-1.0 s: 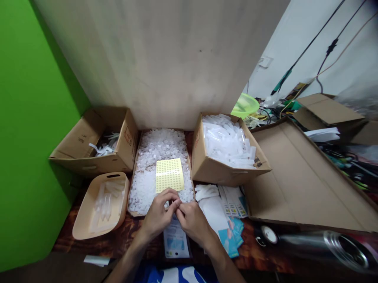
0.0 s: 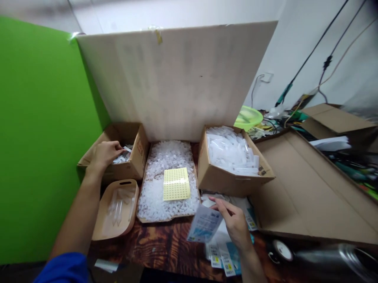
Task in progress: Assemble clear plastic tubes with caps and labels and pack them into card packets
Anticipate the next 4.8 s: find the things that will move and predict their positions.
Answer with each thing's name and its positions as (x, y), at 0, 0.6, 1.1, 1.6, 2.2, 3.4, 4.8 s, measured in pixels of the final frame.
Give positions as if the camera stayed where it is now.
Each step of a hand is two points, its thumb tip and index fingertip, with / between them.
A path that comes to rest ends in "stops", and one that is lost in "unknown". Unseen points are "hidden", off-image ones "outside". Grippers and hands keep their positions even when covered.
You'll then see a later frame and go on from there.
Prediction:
white and teal card packet: (204, 224) (183, 203) (178, 212) (190, 231) (194, 247) (192, 252) (193, 263)
left hand: (130, 150)/(123, 152) (185, 230)/(190, 205) (165, 213)/(174, 205) (179, 237)/(177, 239) (182, 273)/(182, 277) (184, 279)/outside outside
right hand: (216, 199)/(207, 200) (203, 205)/(195, 195) (188, 209)/(187, 205) (201, 240)/(203, 241) (202, 281)/(205, 281) (206, 272)/outside outside

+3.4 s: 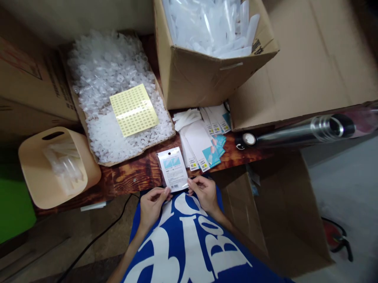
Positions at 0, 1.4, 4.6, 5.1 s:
left hand: (170, 189)/(171, 195) (175, 196)/(172, 194) (157, 131)/(159, 132) (153, 136)/(151, 136)

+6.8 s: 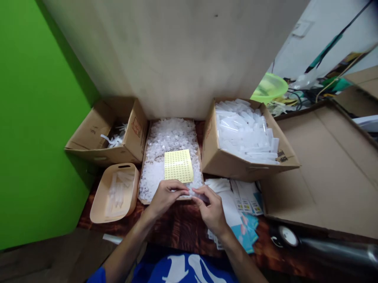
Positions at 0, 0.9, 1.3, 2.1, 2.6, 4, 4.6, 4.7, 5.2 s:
white and teal card packet: (238, 221) (238, 221) (238, 221) (238, 221) (238, 221) (238, 221) (238, 221) (238, 221) (227, 216)
clear plastic tube: (198, 195) (209, 193) (215, 194) (211, 189) (210, 196) (197, 201) (196, 205) (195, 204) (248, 206)
clear plastic cap: hidden (170, 146) (171, 161) (186, 185) (183, 183) (185, 200) (185, 205) (183, 205) hidden
left hand: (189, 190)/(189, 193) (172, 149)/(172, 148) (172, 160)/(173, 161) (187, 189)/(190, 186) (184, 183)/(186, 182) (187, 197)/(190, 204) (184, 203)/(186, 218) (184, 205)/(187, 210) (215, 212)/(204, 209)
right hand: (194, 195)/(192, 194) (202, 192)/(198, 186) (207, 189)/(207, 186) (208, 190)/(205, 185) (204, 196)/(202, 191) (192, 202)/(192, 199) (192, 202)/(193, 207) (192, 200)/(194, 207) (236, 201)/(238, 198)

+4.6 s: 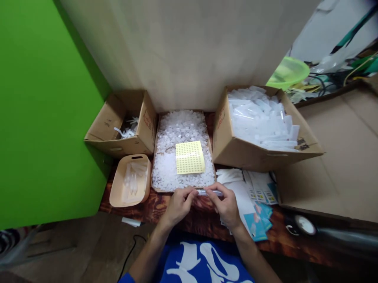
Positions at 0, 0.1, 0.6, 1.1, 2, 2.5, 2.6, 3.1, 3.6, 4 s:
white and teal card packet: (247, 211) (247, 211) (238, 205) (220, 202) (164, 225) (129, 215) (131, 210) (155, 213) (171, 209) (184, 183)
clear plastic tube: (209, 193) (207, 192) (263, 194) (226, 190) (168, 184) (151, 184) (149, 184) (138, 184) stops
white adhesive backing strip: hidden hidden (232, 179) (231, 177) (148, 199) (103, 192) (108, 192) (145, 181) (173, 176) (187, 181)
left hand: (198, 190)/(199, 205) (197, 192)/(200, 197) (228, 201)/(216, 198) (215, 198)/(212, 197) (146, 203)/(154, 207) (113, 215)/(112, 207) (117, 214)/(114, 206) (144, 209)/(148, 196) (167, 211)/(168, 192) (180, 193)/(183, 180)
right hand: (206, 190)/(206, 195) (206, 188)/(207, 194) (251, 189)/(253, 187) unknown

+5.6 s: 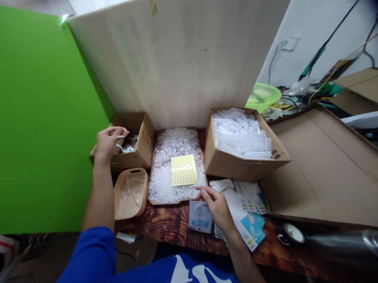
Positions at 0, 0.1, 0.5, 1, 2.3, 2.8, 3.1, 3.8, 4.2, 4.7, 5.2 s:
white and teal card packet: (201, 215) (203, 217) (201, 209) (184, 198) (196, 227) (193, 229) (194, 228) (195, 228) (195, 231) (194, 235) (193, 237)
right hand: (202, 190)/(195, 190) (203, 190)/(197, 190) (213, 187)/(206, 184) (195, 205)/(196, 189) (211, 252)/(207, 253) (206, 255)/(205, 262) (204, 253)/(205, 261) (205, 254)/(206, 262) (205, 255)/(206, 264) (211, 256)/(211, 266) (204, 247)/(207, 256)

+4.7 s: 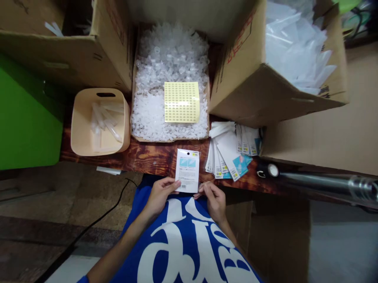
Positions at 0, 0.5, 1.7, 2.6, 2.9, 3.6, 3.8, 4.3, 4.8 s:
white and teal card packet: (187, 171) (191, 175) (197, 149) outside hidden hidden hidden hidden hidden
clear plastic tube: hidden hidden hidden hidden hidden hidden (282, 75) (283, 95) (196, 142)
left hand: (182, 182)/(181, 183) (180, 180)/(175, 186) (190, 172)/(216, 171) (185, 154)/(170, 164) (179, 139)/(175, 145) (180, 130)/(185, 130) (182, 127)/(185, 123) (183, 127)/(181, 124) (184, 142)/(185, 141)
right hand: (203, 186)/(201, 192) (204, 184)/(203, 188) (211, 154)/(207, 160) outside (324, 215)/(305, 215) (279, 83)/(273, 86) (276, 85)/(271, 85) (266, 99)/(285, 81) (190, 146)/(195, 144)

